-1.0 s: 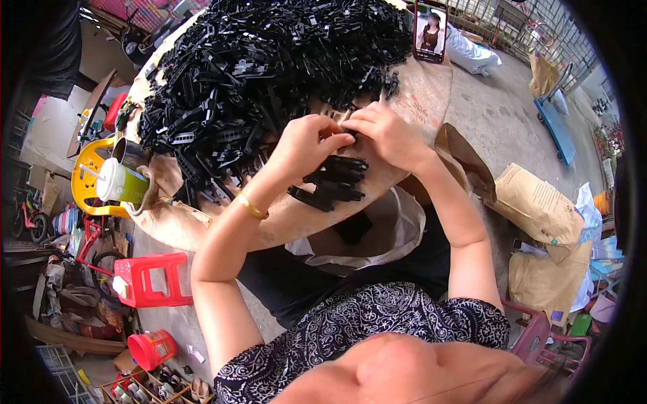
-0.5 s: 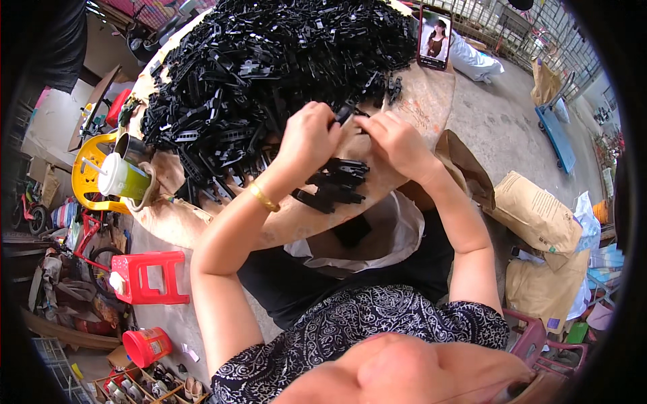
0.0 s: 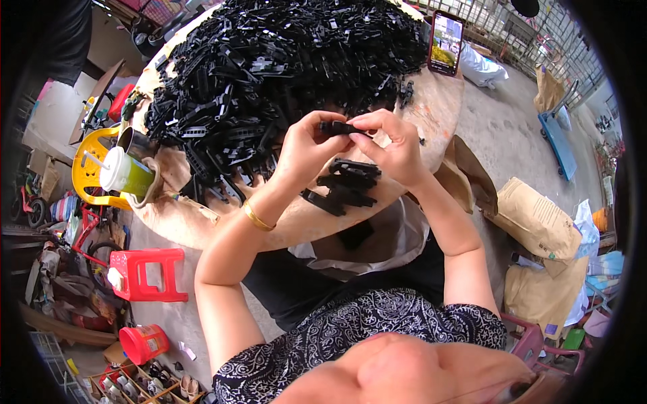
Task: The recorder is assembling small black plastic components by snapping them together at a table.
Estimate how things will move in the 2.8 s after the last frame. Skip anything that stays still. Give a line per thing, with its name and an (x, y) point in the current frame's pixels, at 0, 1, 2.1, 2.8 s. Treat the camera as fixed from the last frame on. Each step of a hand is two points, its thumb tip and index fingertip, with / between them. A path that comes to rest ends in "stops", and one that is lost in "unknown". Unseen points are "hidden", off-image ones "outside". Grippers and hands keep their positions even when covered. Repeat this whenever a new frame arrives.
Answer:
black plastic component: (342, 128) (359, 138) (353, 165) (353, 165)
black plastic component: hidden hidden (324, 110) (333, 134)
left hand: (346, 138)/(341, 121) (351, 146)/(355, 128) (324, 107)/(322, 96) (347, 140)/(344, 128)
right hand: (358, 136)/(357, 128) (365, 150)/(365, 131) (362, 121)/(360, 100) (355, 143)/(352, 132)

